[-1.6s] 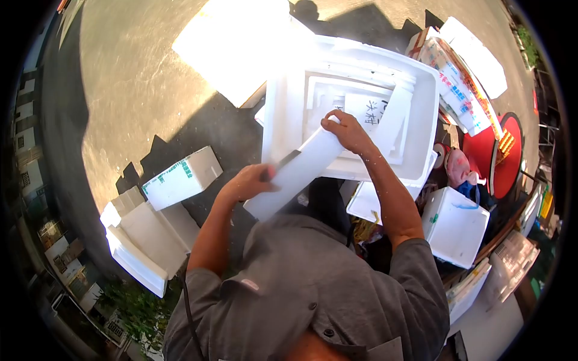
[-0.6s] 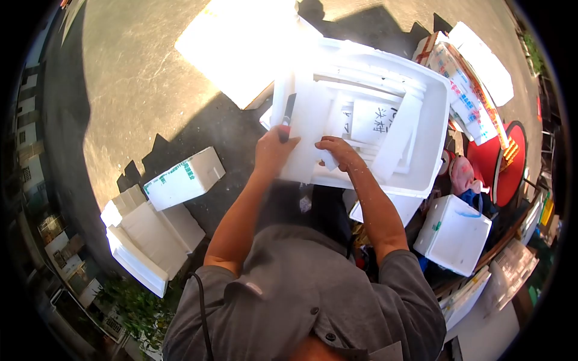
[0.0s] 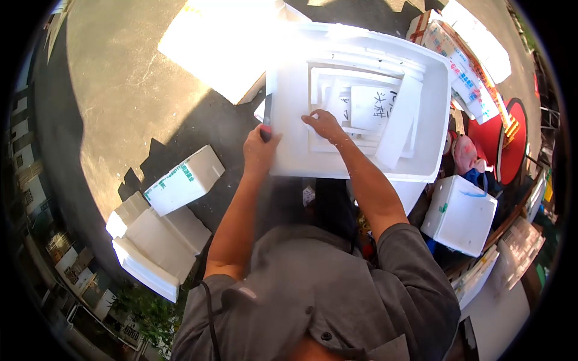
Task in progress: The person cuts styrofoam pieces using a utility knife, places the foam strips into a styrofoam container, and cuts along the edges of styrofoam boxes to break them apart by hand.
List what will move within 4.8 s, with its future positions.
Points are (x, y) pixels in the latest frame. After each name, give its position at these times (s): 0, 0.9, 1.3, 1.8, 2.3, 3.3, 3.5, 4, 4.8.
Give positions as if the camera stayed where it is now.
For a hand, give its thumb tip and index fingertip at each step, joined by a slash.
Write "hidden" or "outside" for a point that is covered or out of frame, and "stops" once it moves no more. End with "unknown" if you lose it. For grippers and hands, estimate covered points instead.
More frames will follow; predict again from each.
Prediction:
red and black utility knife: (266, 130) (304, 108) (306, 101) (269, 112) (263, 103) (264, 102) (256, 95) (247, 35) (320, 216)
wide white foam strip: (287, 122) (297, 99) (307, 100) (307, 100) (307, 100) hidden hidden hidden hidden
narrow white foam strip: (399, 122) (404, 119) (395, 126) (339, 104) (345, 109) hidden hidden hidden hidden
left hand: (281, 136)/(269, 129) (307, 117)/(300, 115) (318, 109)/(309, 110) (288, 111)/(280, 110) (279, 102)/(268, 107) (282, 105)/(273, 102) (274, 98)/(259, 97) (270, 39)/(255, 36) (316, 228)/(315, 219)
right hand: (304, 119)/(314, 117) (402, 132)/(415, 134) (384, 136)/(381, 135) (354, 92)/(349, 96) (366, 101)/(373, 82) (370, 271)/(372, 270) (347, 271)/(347, 269) (366, 279)/(366, 277) (324, 273)/(318, 271)

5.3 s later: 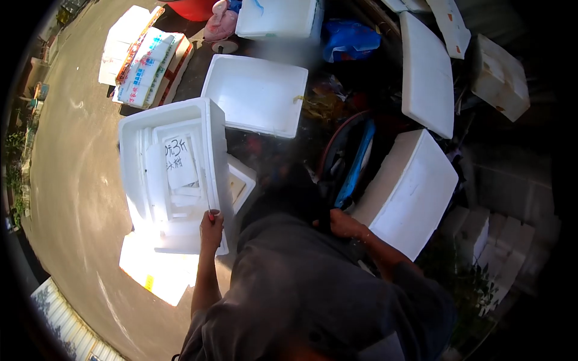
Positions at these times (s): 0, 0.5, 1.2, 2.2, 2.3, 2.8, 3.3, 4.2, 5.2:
red and black utility knife: (211, 217) (241, 188) (210, 178) (207, 198) (207, 199) (204, 200) (211, 194) (211, 187) (249, 133)
crumpled blue plastic scrap: hidden hidden hidden (284, 187) (284, 187) (286, 186) (297, 156) (357, 77) (317, 99)
left hand: (221, 215)/(219, 214) (249, 189)/(244, 193) (220, 173)/(219, 176) (212, 190)/(202, 190) (213, 190)/(203, 191) (208, 192)/(200, 193) (216, 184)/(208, 185) (216, 186)/(206, 185) (256, 132)/(252, 135)
right hand: (315, 222)/(316, 223) (356, 181)/(354, 183) (344, 194)/(344, 196) (288, 193)/(290, 193) (290, 194)/(292, 193) (279, 193)/(281, 188) (295, 157)/(299, 156) (364, 63)/(367, 62) (304, 103)/(306, 98)

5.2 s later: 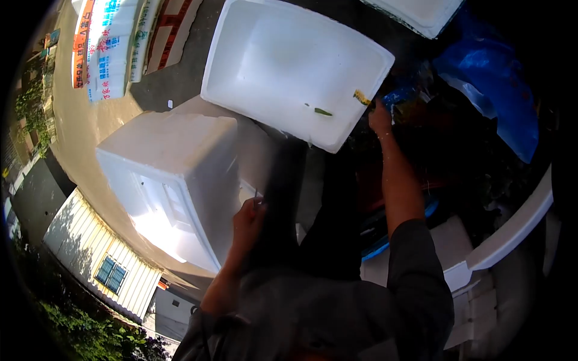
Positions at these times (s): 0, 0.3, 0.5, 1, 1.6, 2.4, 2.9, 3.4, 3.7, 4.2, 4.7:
red and black utility knife: (256, 201) (253, 205) (253, 205) (261, 201) (261, 200) (214, 203) (196, 229) (164, 301) (201, 324) (193, 316) (194, 308)
yellow tape strip: (362, 97) (362, 97) (362, 97) (369, 104) (494, 189) hidden hidden hidden hidden hidden hidden
large white styrofoam lid: hidden hidden hidden hidden hidden hidden hidden (82, 286) (146, 268) (165, 311) (174, 281)
left hand: (265, 207)/(261, 201) (265, 205)/(261, 201) (264, 205)/(260, 198) (275, 201)/(271, 195) (291, 205)/(288, 185) (243, 205)/(237, 188) (200, 227)/(219, 218) (160, 303)/(161, 295) (193, 326)/(191, 319) (189, 320)/(185, 309) (191, 286)/(195, 282)
right hand: (371, 112)/(376, 101) (392, 120)/(394, 122) (395, 127)/(399, 122) (379, 113)/(382, 113) (498, 195)/(500, 194) unknown

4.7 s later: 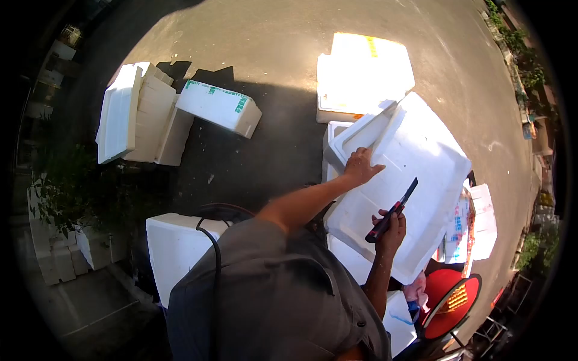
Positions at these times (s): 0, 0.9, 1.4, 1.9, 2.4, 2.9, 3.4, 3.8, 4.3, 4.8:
red and black utility knife: (390, 215) (385, 123) (364, 154) (342, 210) (380, 222) (435, 241) (406, 226) (409, 208) (407, 142) (402, 133)
large white styrofoam lid: (402, 185) (402, 170) (399, 175) (396, 180) (396, 181) (392, 178) (399, 174) (394, 186) (388, 172) (383, 170)
left hand: (381, 167)/(370, 150) (359, 145)/(356, 136) (358, 145)/(355, 141) (359, 147)/(356, 141) (362, 148)/(355, 138) (397, 118)/(400, 105) (343, 153)/(333, 131) (358, 144)/(358, 126) (355, 126)/(355, 116) (351, 127)/(350, 119)
right hand: (395, 213)/(391, 210) (386, 118)/(388, 124) (364, 152)/(362, 156) (340, 204)/(340, 212) (378, 224)/(378, 222) (431, 242)/(428, 242) (404, 228)/(403, 227) (405, 211)/(409, 209) (406, 148)/(409, 147) (404, 138)/(405, 139)

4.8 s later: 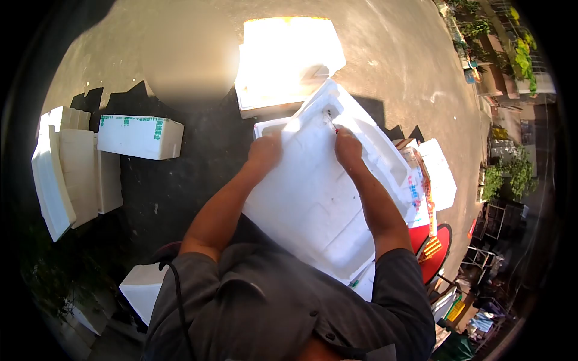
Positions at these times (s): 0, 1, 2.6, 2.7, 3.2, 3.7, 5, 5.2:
red and black utility knife: (338, 132) (319, 139) (326, 148) (326, 143) (326, 135) (349, 121) (314, 174) (303, 152)
large white styrofoam lid: (323, 188) (332, 189) (331, 191) (333, 190) (334, 190) (333, 190) (343, 194) (344, 197)
left hand: (277, 146)/(274, 136) (279, 147)/(274, 139) (292, 147)/(281, 128) (290, 148)/(280, 129) (283, 148)/(278, 134) (276, 144)/(276, 136) (287, 154)/(268, 140) (294, 169)/(281, 156)
right hand: (341, 138)/(342, 137) (313, 134)/(314, 139) (329, 136)/(323, 138) (328, 131)/(323, 134) (327, 123)/(326, 123) (353, 104)/(353, 103) (311, 173)/(313, 173) (298, 153)/(302, 153)

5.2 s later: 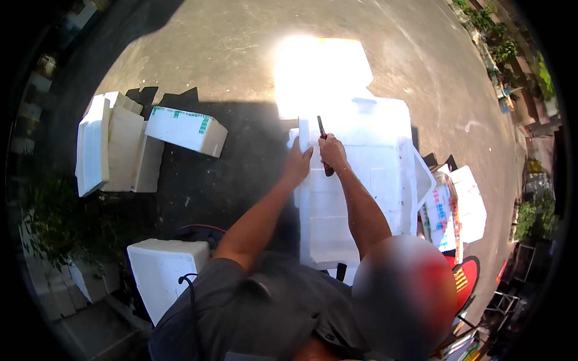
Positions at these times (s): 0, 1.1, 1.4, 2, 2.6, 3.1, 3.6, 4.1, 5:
red and black utility knife: (324, 143) (341, 242) (335, 235) (348, 145) (362, 113) (338, 135) (324, 124) (322, 115) (418, 195)
large white styrofoam lid: (357, 182) (363, 182) (355, 172) (352, 171) (351, 163) (352, 165) (351, 161) (352, 157) (359, 148)
left hand: (310, 148)/(301, 138) (312, 148)/(299, 144) (306, 139)/(294, 130) (308, 143)/(297, 130) (306, 144)/(296, 128) (307, 142)/(297, 130) (307, 141)/(298, 128) (307, 142)/(298, 128) (297, 117)/(290, 103)
right hand: (319, 144)/(324, 145) (340, 244)/(345, 244) (333, 236)/(337, 238) (348, 151)/(351, 147) (362, 115)/(364, 115) (333, 122)/(328, 128) (319, 113)/(314, 114) (319, 107)/(315, 106) (421, 186)/(418, 182)

